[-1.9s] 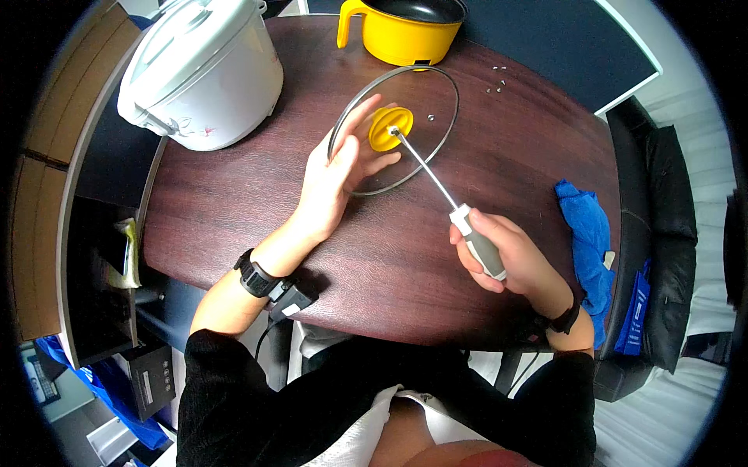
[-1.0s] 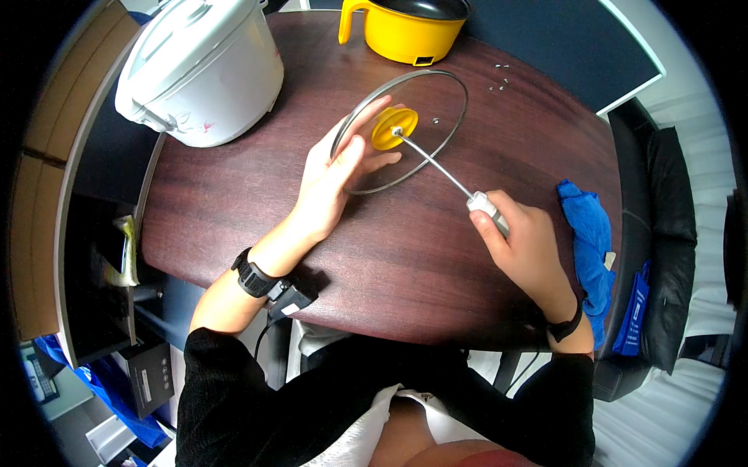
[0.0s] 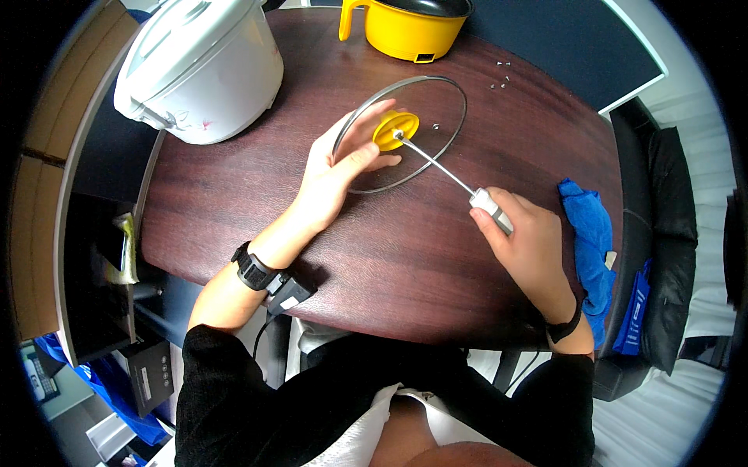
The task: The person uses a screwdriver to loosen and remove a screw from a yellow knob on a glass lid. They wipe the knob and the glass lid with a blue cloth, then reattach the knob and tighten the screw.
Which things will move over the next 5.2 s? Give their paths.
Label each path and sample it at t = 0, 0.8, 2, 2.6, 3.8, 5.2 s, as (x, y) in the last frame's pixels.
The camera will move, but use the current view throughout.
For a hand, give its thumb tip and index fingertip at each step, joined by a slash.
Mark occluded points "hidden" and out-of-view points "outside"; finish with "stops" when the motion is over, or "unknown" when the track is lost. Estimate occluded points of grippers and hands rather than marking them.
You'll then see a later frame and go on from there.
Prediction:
grey and white screwdriver: (470, 191) (456, 203) (456, 204) (460, 207) (469, 190) (454, 203)
right hand: (475, 210)/(487, 201) (479, 198)/(455, 239) (478, 201)/(458, 242) (479, 206)/(466, 248) (475, 207)/(487, 213) (476, 197)/(458, 244)

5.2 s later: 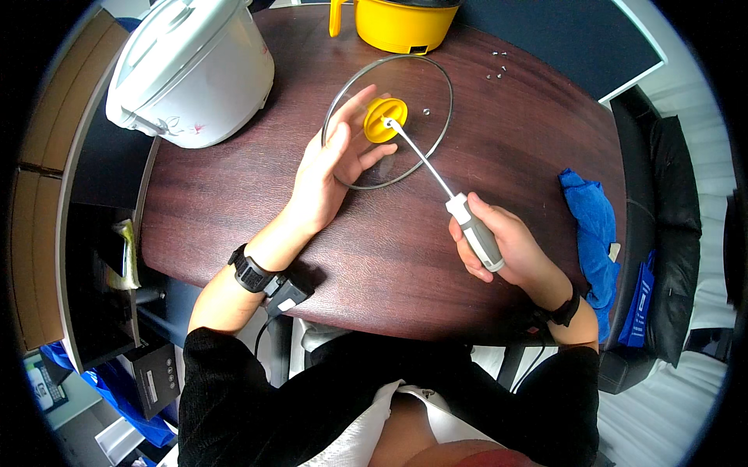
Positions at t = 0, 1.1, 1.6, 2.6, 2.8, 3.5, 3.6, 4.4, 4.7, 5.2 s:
grey and white screwdriver: (451, 197) (457, 200) (453, 198) (460, 187) (470, 177) (450, 198) (452, 198) (453, 200) (453, 199) (463, 186)
left hand: (344, 120)/(370, 89) (346, 118)/(369, 88) (347, 119)/(371, 88) (357, 127)/(376, 95) (358, 125)/(376, 94) (359, 125)/(370, 94) (364, 130)/(371, 95) (369, 139)/(373, 97) (371, 139)/(374, 96) (377, 150)/(381, 100)
right hand: (473, 191)/(456, 239) (476, 196)/(467, 235) (476, 190)/(459, 238) (466, 202)/(477, 209) (476, 193)/(493, 188) (471, 191)/(457, 235) (471, 192)/(457, 235) (474, 194)/(459, 237) (473, 194)/(458, 237) (467, 204)/(488, 204)

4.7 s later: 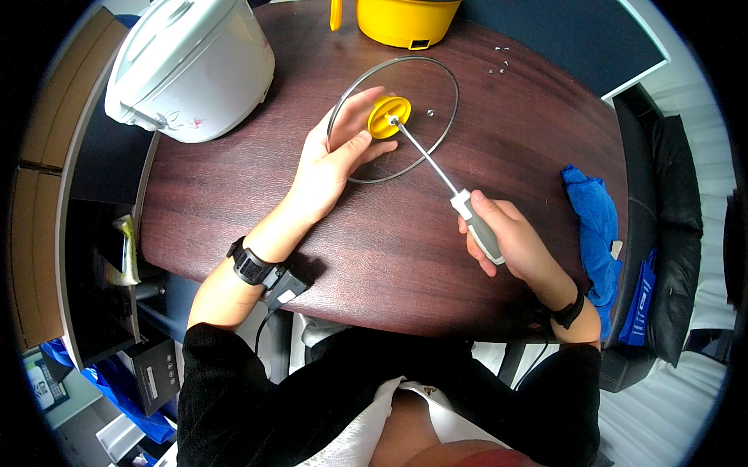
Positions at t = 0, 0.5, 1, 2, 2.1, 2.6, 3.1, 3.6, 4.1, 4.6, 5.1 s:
round glass lid: (393, 119) (396, 123) (391, 116) (391, 115) (392, 115) (393, 116) (396, 118) (396, 119) (379, 103) (386, 108) (389, 109)
yellow lid knob: (389, 117) (391, 118) (385, 113) (387, 111) (387, 111) (388, 113) (388, 113) (388, 113) (374, 101) (380, 105) (383, 106)
grey and white screwdriver: (456, 193) (466, 179) (459, 188) (457, 190) (457, 190) (457, 190) (470, 176) (466, 176) (464, 176) (453, 189) (452, 190)
small metal screw: (394, 120) (396, 122) (390, 116) (391, 115) (391, 115) (392, 116) (392, 116) (392, 117) (379, 104) (385, 109) (387, 110)
right hand: (476, 188)/(461, 231) (470, 198)/(491, 198) (477, 187)/(467, 223) (479, 185)/(464, 229) (480, 186)/(465, 230) (478, 188)/(466, 230) (490, 170)/(494, 210) (477, 186)/(487, 207) (477, 186)/(474, 211) (477, 185)/(462, 230) (474, 188)/(460, 231)

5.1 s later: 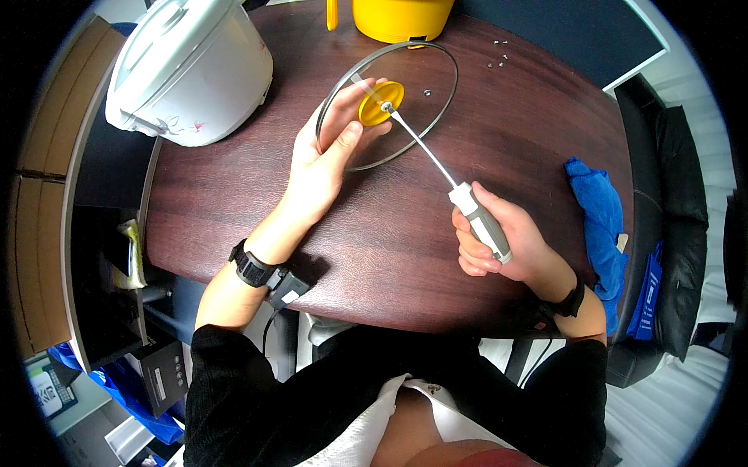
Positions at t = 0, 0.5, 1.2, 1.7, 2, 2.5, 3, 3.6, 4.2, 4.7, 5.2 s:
round glass lid: (387, 105) (387, 106) (402, 100) (454, 130) (479, 126) (487, 160) (477, 173) (457, 141) (443, 135) stops
yellow lid knob: (381, 103) (381, 104) (386, 99) (436, 129) (459, 126) (481, 160) (475, 174) (446, 141) (441, 133) stops
grey and white screwdriver: (453, 184) (455, 184) (456, 186) (506, 205) (550, 173) (564, 151) (555, 154) (534, 159) (542, 163) stops
small metal screw: (386, 106) (387, 106) (388, 105) (440, 132) (463, 129) (483, 163) (474, 175) (447, 142) (444, 136) (447, 138) (545, 115)
left hand: (362, 124)/(365, 80) (364, 123)/(366, 79) (357, 133)/(363, 81) (415, 125)/(420, 102) (429, 121)/(439, 97) (419, 123)/(468, 131) (426, 143)/(470, 149) (406, 119)/(439, 124) (402, 116)/(434, 115) (410, 119)/(441, 117) (398, 114)/(431, 117)
right hand: (477, 182)/(463, 225) (476, 181)/(463, 226) (475, 186)/(468, 229) (519, 209)/(513, 237) (530, 182)/(519, 194) (541, 168)/(533, 168) (531, 172)/(524, 174) (534, 178)/(538, 174) (469, 162)/(484, 146) (448, 146)/(460, 141) (546, 118)/(550, 128)

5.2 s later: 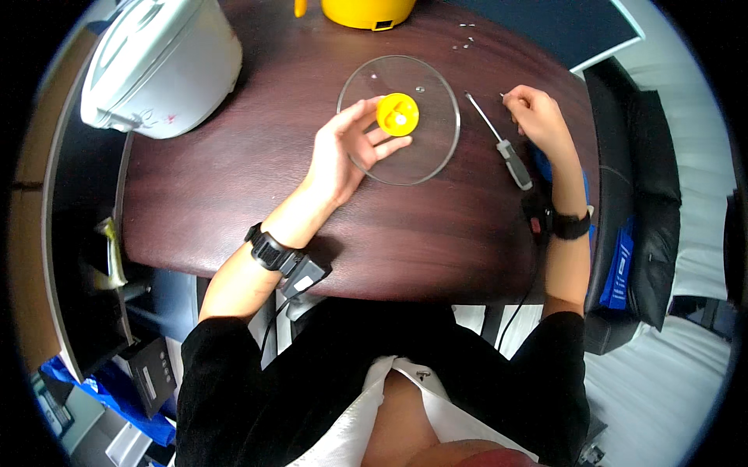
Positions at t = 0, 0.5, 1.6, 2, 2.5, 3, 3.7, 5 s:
round glass lid: (399, 119) (398, 120) (413, 146) (420, 160) stops
yellow lid knob: (397, 114) (393, 115) (367, 128) (357, 136) (381, 121) (491, 205) (446, 135) (407, 142)
small metal screw: (503, 95) (514, 110) stops
blue cloth: (561, 187) (561, 187) (552, 183) (554, 185) (577, 204) (525, 228) (471, 209) (469, 205)
left hand: (359, 98)/(390, 100) (361, 98)/(385, 101) (374, 119)/(370, 109) (365, 126)/(361, 119) (385, 110)/(393, 97) (484, 200)/(497, 164) (420, 106)/(453, 111) (397, 97)/(421, 119)
right hand: (504, 98)/(507, 107) (515, 106)/(521, 114) (542, 149)/(548, 145) (550, 174)/(565, 153) (584, 191)/(593, 180) (507, 203)/(526, 172) (443, 186)/(447, 153) (440, 168)/(422, 131)

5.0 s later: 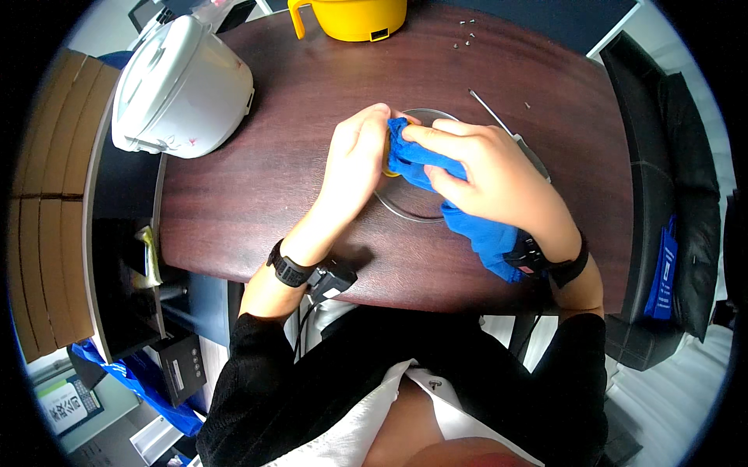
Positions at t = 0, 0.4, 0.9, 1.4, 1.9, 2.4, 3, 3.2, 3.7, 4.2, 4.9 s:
yellow lid knob: (399, 146) (394, 135) (397, 142) (398, 133) (414, 139) (422, 145) (417, 156) (421, 161) (401, 142) (417, 149) (413, 154)
blue cloth: (458, 204) (453, 206) (446, 215) (453, 206) (463, 204) (465, 210) (471, 203) (474, 208) (463, 204) (460, 209) (480, 199)
left hand: (379, 103)/(413, 122) (366, 96)/(409, 115) (375, 104)/(412, 128) (372, 97)/(409, 106) (399, 126)/(427, 119) (412, 134)/(437, 125) (401, 124)/(433, 134) (405, 126)/(432, 133) (378, 110)/(416, 122) (398, 117)/(432, 133) (411, 128)/(424, 129)
right hand: (432, 169)/(409, 133) (437, 176)/(414, 146) (425, 185)/(399, 157) (421, 174)/(418, 141) (422, 152)/(445, 143) (424, 160)/(449, 171) (427, 149)/(452, 162) (433, 149)/(462, 167) (421, 143)/(452, 165) (411, 159)/(443, 157) (435, 138)/(453, 147)

